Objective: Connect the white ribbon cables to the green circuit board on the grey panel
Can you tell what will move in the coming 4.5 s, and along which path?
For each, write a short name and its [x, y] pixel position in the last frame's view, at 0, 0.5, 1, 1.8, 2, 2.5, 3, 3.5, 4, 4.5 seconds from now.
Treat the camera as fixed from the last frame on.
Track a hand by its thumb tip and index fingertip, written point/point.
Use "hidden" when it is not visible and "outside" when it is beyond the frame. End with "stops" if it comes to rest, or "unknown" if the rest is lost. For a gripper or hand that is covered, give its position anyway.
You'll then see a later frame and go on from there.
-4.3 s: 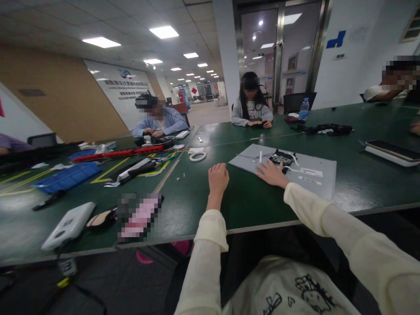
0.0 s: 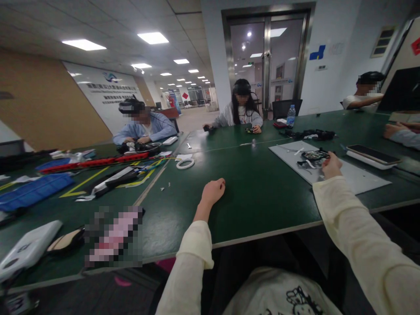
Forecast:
green circuit board in black frame: [314, 157] [313, 151] [312, 143] [240, 171] [243, 178] [244, 177] [242, 175] [244, 170] [244, 171] [249, 171]
white ribbon cable: [299, 151] [297, 142] [295, 131] [213, 174] [217, 175] [227, 176] [222, 174] [222, 171] [230, 182] [230, 182]
left hand: [222, 184]/[225, 185] [222, 183]/[225, 184] [222, 182]/[224, 184] [208, 173]/[212, 175] [202, 175]/[201, 175] [225, 180]/[221, 176] [223, 181]/[223, 180] [224, 177]/[223, 174] [224, 179]/[225, 175] [221, 179]/[221, 169]

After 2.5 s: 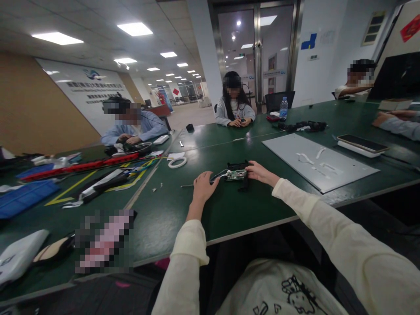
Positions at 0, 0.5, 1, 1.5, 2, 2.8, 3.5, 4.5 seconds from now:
green circuit board in black frame: [237, 174] [234, 172] [235, 166] [236, 166] [242, 166] [242, 169] stops
white ribbon cable: [220, 174] [214, 172] [213, 169] [222, 180] [222, 180] [218, 170] [211, 169] [213, 171]
left hand: [218, 178]/[214, 174] [216, 179]/[216, 178] [217, 175]/[215, 172] [217, 177]/[218, 173] [214, 177]/[213, 167] [217, 173]/[219, 173] [212, 172]/[214, 173] [213, 169]/[212, 167]
right hand: [245, 169]/[247, 161] [245, 170]/[246, 161] [247, 167]/[247, 160] [247, 167]/[246, 161] [251, 165]/[251, 158] [251, 166]/[252, 159] [249, 167]/[246, 156] [223, 174]/[215, 170]

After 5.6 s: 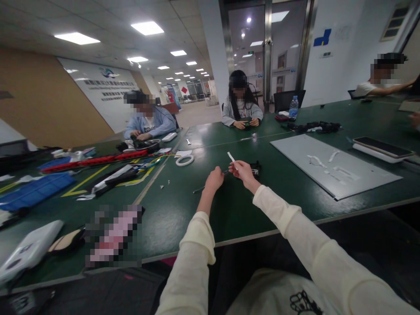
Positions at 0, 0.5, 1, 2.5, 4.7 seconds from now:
white ribbon cable: [232, 157] [222, 171] [220, 170] [309, 154] hidden
white ribbon cable: [316, 161] [316, 161] [316, 161] hidden [228, 187]
left hand: [222, 175]/[222, 173] [226, 175]/[222, 178] [228, 174]/[222, 179] [211, 174]/[210, 176] [242, 178]/[245, 173]
right hand: [234, 163]/[231, 164] [225, 175]/[223, 178] [224, 177]/[223, 181] [314, 155]/[314, 156] [331, 146]/[329, 146]

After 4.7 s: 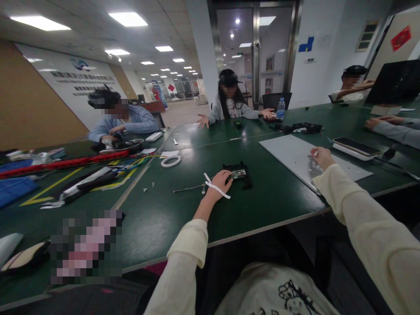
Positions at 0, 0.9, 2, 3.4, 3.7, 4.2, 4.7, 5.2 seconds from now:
grey panel: [311, 162] [311, 162] [312, 163] [266, 179] [261, 180] [261, 180] [253, 179] [253, 179]
green circuit board in black frame: [238, 173] [237, 172] [237, 175] [232, 163] [230, 167] [226, 165] [246, 168] [249, 174]
white ribbon cable: [217, 189] [218, 190] [221, 187] [207, 177] [206, 181] [205, 181] [225, 179] [212, 184]
white ribbon cable: hidden [218, 185] [225, 182] [215, 170] [213, 174] [212, 174] [232, 174] [219, 177]
left hand: [232, 179]/[234, 175] [230, 184]/[234, 179] [234, 181]/[234, 173] [229, 170]/[222, 163] [225, 175]/[220, 169] [224, 174]/[220, 168] [243, 177]/[237, 173] [232, 178]/[228, 172]
right hand: [314, 147]/[312, 147] [219, 183]/[214, 182] [279, 160]/[284, 158] [252, 198]/[247, 183] [252, 183]/[248, 181] [235, 167]/[229, 169] [271, 171]/[272, 164] [272, 171]/[272, 165]

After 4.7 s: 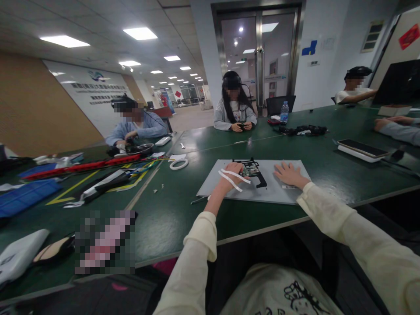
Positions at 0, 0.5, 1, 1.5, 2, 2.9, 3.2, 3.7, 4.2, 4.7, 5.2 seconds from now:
grey panel: [257, 180] [257, 181] [259, 181] [260, 178] [251, 179] [244, 188] stops
green circuit board in black frame: [250, 170] [253, 176] [253, 176] [253, 176] [253, 176] [243, 181] [239, 180] [251, 174] [246, 176] [243, 180] [238, 179]
white ribbon cable: hidden hidden hidden hidden [205, 166] [207, 170] [206, 169] [211, 181] [207, 190] [192, 182] [191, 184]
white ribbon cable: [230, 180] [218, 185] [200, 202] [194, 207] [193, 189] [200, 185] [200, 184] [198, 195] [198, 213] [189, 213] [190, 215]
white ribbon cable: [236, 175] [224, 178] [205, 193] [196, 196] [200, 179] [205, 177] [205, 176] [206, 187] [202, 204] [193, 201] [192, 202]
left hand: [247, 178]/[241, 174] [236, 179]/[233, 174] [211, 195]/[211, 198] [207, 185]/[210, 181] [211, 171]/[215, 177] [213, 173]/[214, 175] [213, 173]/[214, 175] [214, 184]/[215, 187] [210, 196]/[208, 191] [198, 188]/[197, 185] [198, 190]/[196, 187]
right hand: [275, 173]/[276, 166] [276, 173]/[276, 167] [275, 173]/[276, 167] [276, 170]/[275, 163] [270, 169]/[269, 162] [253, 187]/[240, 167] [249, 188]/[237, 171] [257, 181]/[250, 162] [252, 185]/[247, 164] [243, 182]/[240, 165] [226, 192]/[224, 181]

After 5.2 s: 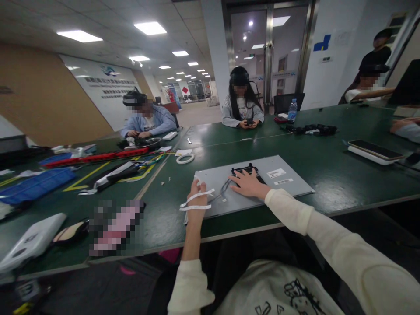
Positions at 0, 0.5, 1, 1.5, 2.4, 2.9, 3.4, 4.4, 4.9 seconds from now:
white ribbon cable: [198, 178] [241, 186] [251, 181] [250, 157] [247, 164] [248, 168] [250, 166] stops
white ribbon cable: [196, 207] [223, 199] [221, 195] [226, 179] [238, 179] [235, 175] [239, 176] stops
white ribbon cable: [198, 195] [229, 189] [230, 185] [230, 170] [241, 173] [238, 168] [242, 171] stops
left hand: [204, 184]/[202, 180] [248, 187]/[240, 161] [250, 184]/[251, 167] [239, 161]/[242, 158] [244, 172]/[244, 163] [242, 164]/[242, 158] [246, 170]/[248, 167] stops
right hand: [231, 187]/[229, 177] [241, 172]/[236, 186] [256, 183]/[257, 185] [256, 158]/[258, 161] [251, 163]/[253, 167] [251, 164]/[252, 168] [251, 167]/[253, 171] [258, 169]/[256, 167] [260, 170]/[259, 169]

